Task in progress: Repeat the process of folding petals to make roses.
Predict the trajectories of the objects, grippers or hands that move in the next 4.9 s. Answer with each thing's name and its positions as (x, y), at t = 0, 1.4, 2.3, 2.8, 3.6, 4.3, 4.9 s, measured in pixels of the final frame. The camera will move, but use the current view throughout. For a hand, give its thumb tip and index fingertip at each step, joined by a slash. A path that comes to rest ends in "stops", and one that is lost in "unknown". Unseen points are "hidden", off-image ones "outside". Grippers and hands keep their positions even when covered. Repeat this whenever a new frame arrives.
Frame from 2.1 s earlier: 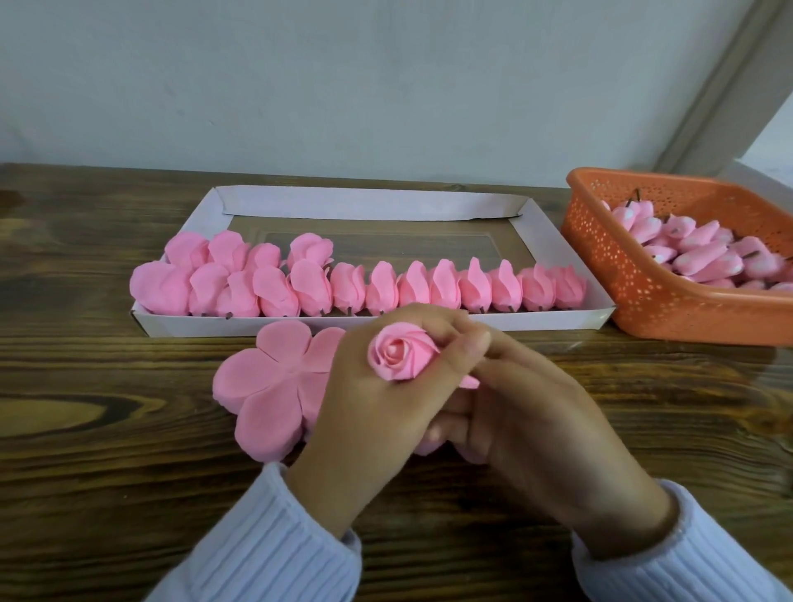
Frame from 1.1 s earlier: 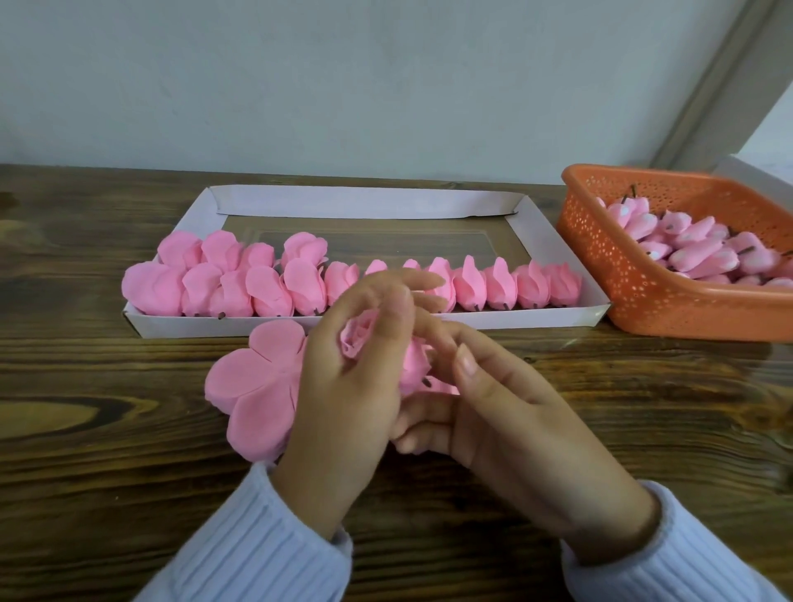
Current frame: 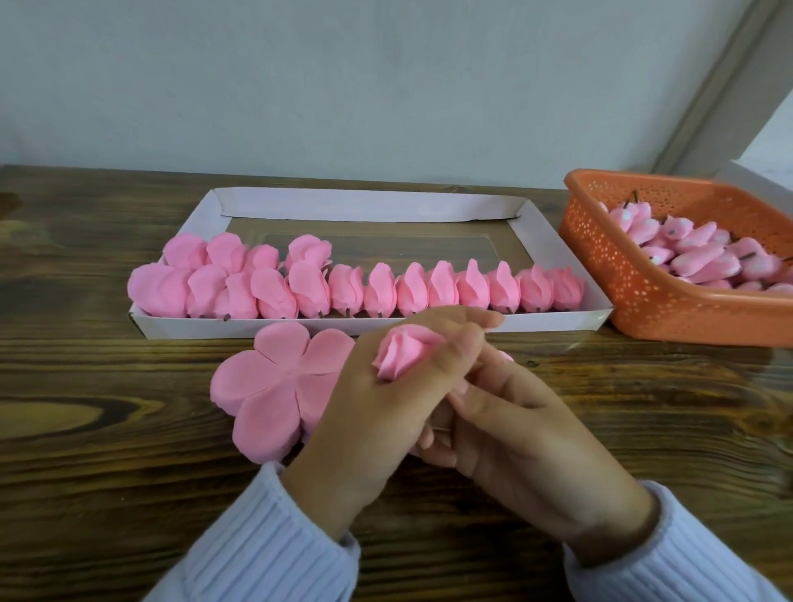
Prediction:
pink handmade rose: (408, 353) (243, 328) (241, 326) (288, 306) (347, 320) (357, 322) (361, 321)
pink five-petal sheet: (287, 376) (326, 374) (325, 377) (407, 300) (428, 330) (419, 339) (418, 329)
left hand: (478, 342)/(507, 343) (211, 266)/(239, 298) (203, 263)/(237, 295) (237, 233)/(302, 299) (277, 253)/(389, 264) (333, 277)/(400, 263) (378, 290)/(322, 209)
right hand: (441, 374)/(396, 351) (346, 330)/(337, 314) (331, 332)/(331, 334) (463, 277)/(429, 271) (422, 320)/(430, 296) (421, 323)/(409, 310) (387, 351)/(377, 299)

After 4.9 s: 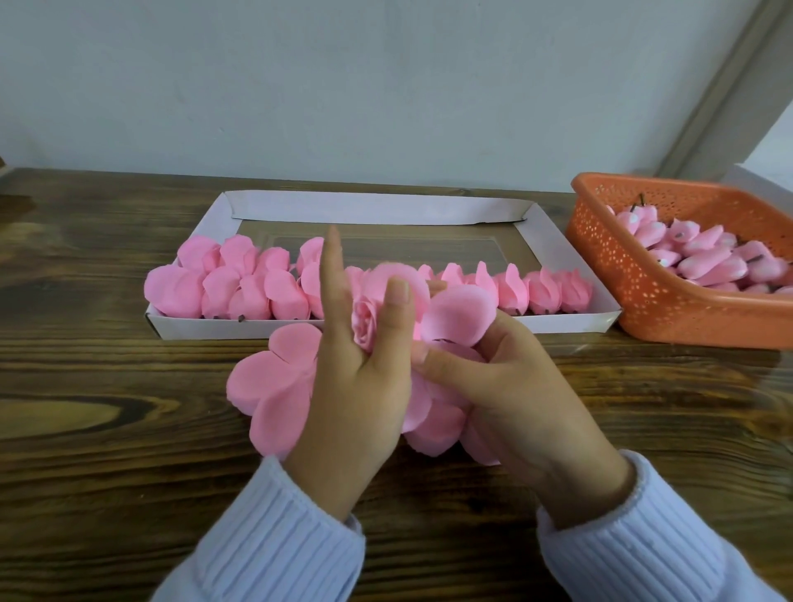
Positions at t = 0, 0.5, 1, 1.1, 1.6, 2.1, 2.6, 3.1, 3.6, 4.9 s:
pink handmade rose: (378, 321) (388, 312) (402, 319) (395, 326) (364, 305) (406, 329) (379, 314) (412, 328) (413, 329) (400, 336)
pink five-petal sheet: (434, 329) (451, 349) (453, 377) (452, 383) (429, 342) (452, 320) (429, 327) (467, 323) (472, 325) (459, 386)
left hand: (397, 291)/(339, 212) (463, 310)/(381, 227) (498, 366)/(461, 263) (474, 349)/(483, 293) (416, 286)/(444, 272) (465, 322)/(471, 333) (431, 298)/(455, 300) (472, 325)/(472, 355) (472, 319)/(503, 331) (467, 339)/(500, 337)
right hand: (403, 351)/(393, 300) (415, 346)/(386, 299) (424, 347)/(389, 309) (425, 356)/(387, 322) (438, 311)/(427, 319) (451, 313)/(459, 330) (430, 325)/(440, 293) (437, 326)/(451, 291) (441, 313)/(443, 304) (437, 364)/(402, 306)

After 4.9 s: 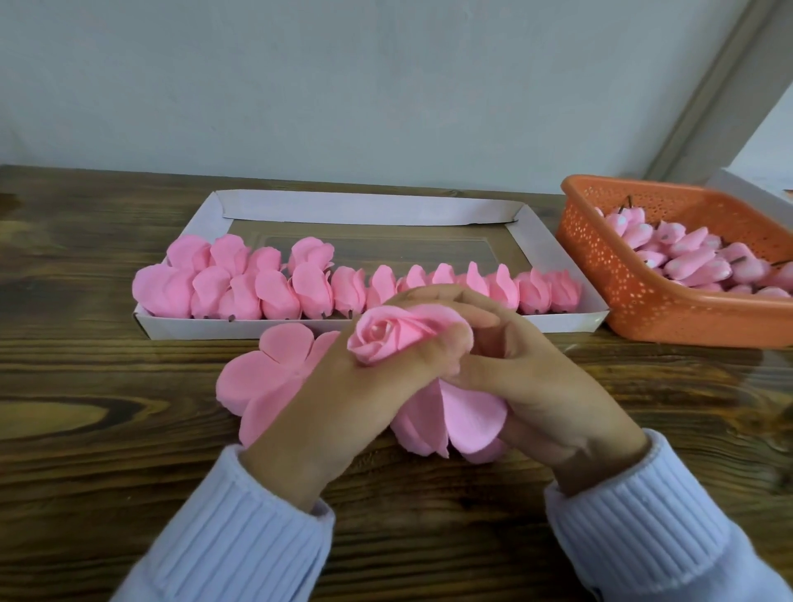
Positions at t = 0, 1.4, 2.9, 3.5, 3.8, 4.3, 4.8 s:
pink handmade rose: (390, 335) (372, 313) (365, 314) (391, 322) (406, 330) (413, 332) (374, 313)
pink five-petal sheet: (449, 385) (419, 347) (427, 359) (452, 316) (457, 317) (471, 316) (419, 331)
left hand: (456, 338)/(489, 336) (421, 297)/(438, 324) (438, 300)/(445, 289) (456, 306)/(466, 300) (487, 331)/(490, 326) (475, 332)/(498, 331) (424, 275)/(440, 326)
right hand: (427, 363)/(392, 306) (470, 297)/(468, 279) (420, 328)/(402, 313) (448, 306)/(480, 275) (447, 306)/(483, 274) (457, 304)/(492, 282) (439, 326)/(445, 281)

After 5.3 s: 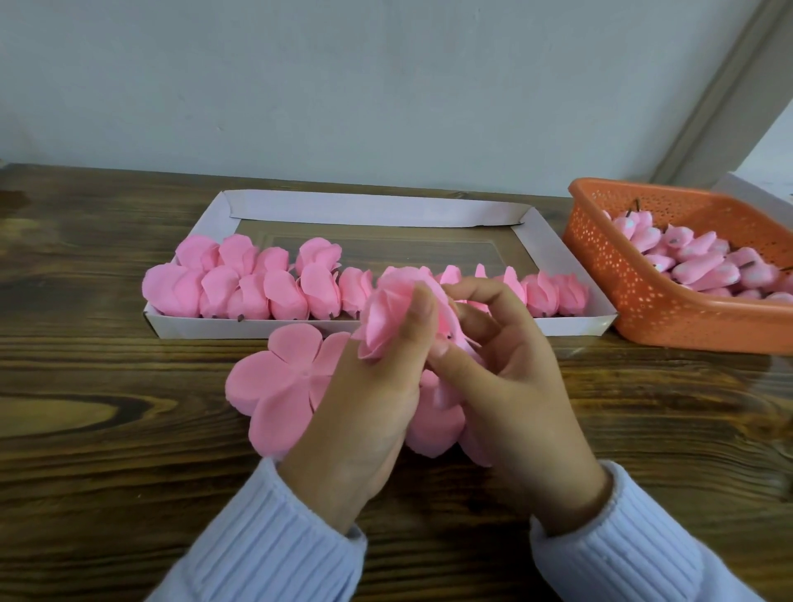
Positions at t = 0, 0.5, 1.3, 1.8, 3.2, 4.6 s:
pink handmade rose: (399, 314) (412, 325) (407, 320) (396, 311) (382, 304) (407, 337)
pink five-petal sheet: (446, 335) (459, 362) (465, 328) (454, 327) hidden hidden
left hand: (441, 290)/(471, 318) (474, 337)/(480, 314) (471, 319)/(481, 310) (447, 297)/(472, 297) (456, 308)/(461, 319) (476, 354)/(449, 307)
right hand: (420, 340)/(435, 296) (435, 336)/(403, 306) (471, 301)/(503, 282) (479, 299)/(518, 279) (417, 345)/(419, 377) (438, 338)/(422, 279)

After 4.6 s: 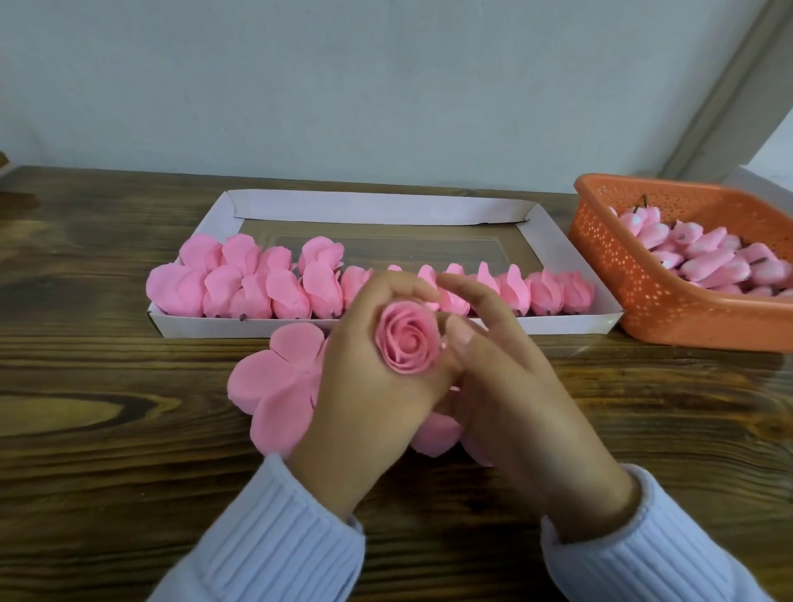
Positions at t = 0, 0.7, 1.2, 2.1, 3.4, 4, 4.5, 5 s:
pink handmade rose: (408, 336) (399, 337) (396, 322) (390, 338) (367, 340) (392, 327) (402, 319) (405, 318)
left hand: (477, 353)/(450, 307) (406, 267)/(429, 316) (449, 311)/(473, 304) (455, 311)/(466, 312) (373, 273)/(374, 296) (439, 285)/(453, 297) (465, 300)/(477, 299) (449, 295)/(479, 304)
right hand: (438, 338)/(423, 278) (397, 349)/(409, 290) (429, 336)/(390, 319) (422, 342)/(384, 365) (407, 361)/(411, 391) (403, 355)/(390, 331) (416, 336)/(397, 320) (420, 339)/(400, 315)

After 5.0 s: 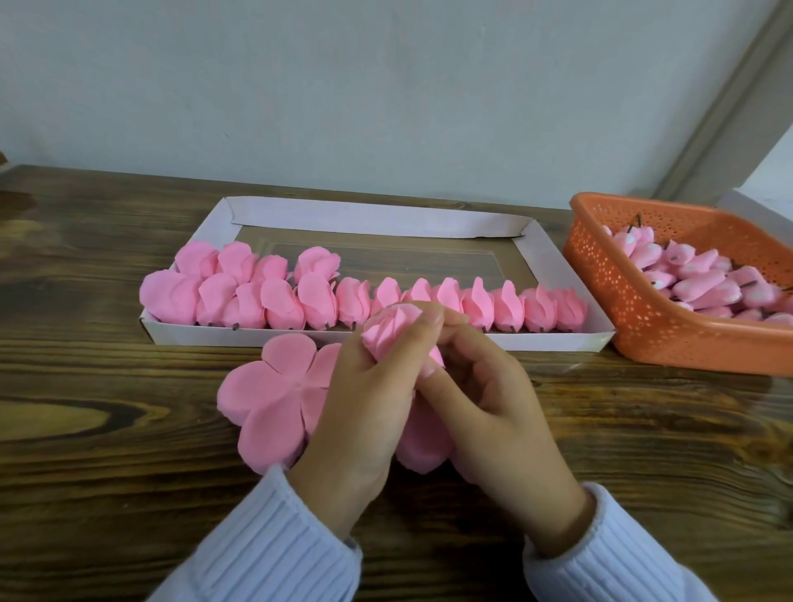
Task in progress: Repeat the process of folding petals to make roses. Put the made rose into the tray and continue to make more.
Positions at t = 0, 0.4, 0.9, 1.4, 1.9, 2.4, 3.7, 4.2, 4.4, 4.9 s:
pink handmade rose: (396, 335) (393, 338) (393, 342) (392, 343) (385, 339) (453, 306) (358, 262) (327, 271) stops
left hand: (441, 314)/(470, 324) (443, 301)/(457, 346) (458, 318)/(450, 354) (459, 324)/(455, 354) (437, 322)/(464, 347) (475, 330)/(491, 303) (370, 248)/(365, 247) (339, 249)/(335, 255) (345, 253)/(331, 265) (346, 231)/(335, 244)
right hand: (411, 357)/(392, 332) (408, 353)/(382, 336) (407, 359)/(382, 332) (404, 363)/(380, 347) (406, 371)/(380, 341) (468, 337)/(414, 331) (458, 346)/(431, 332) (452, 354)/(428, 339) stops

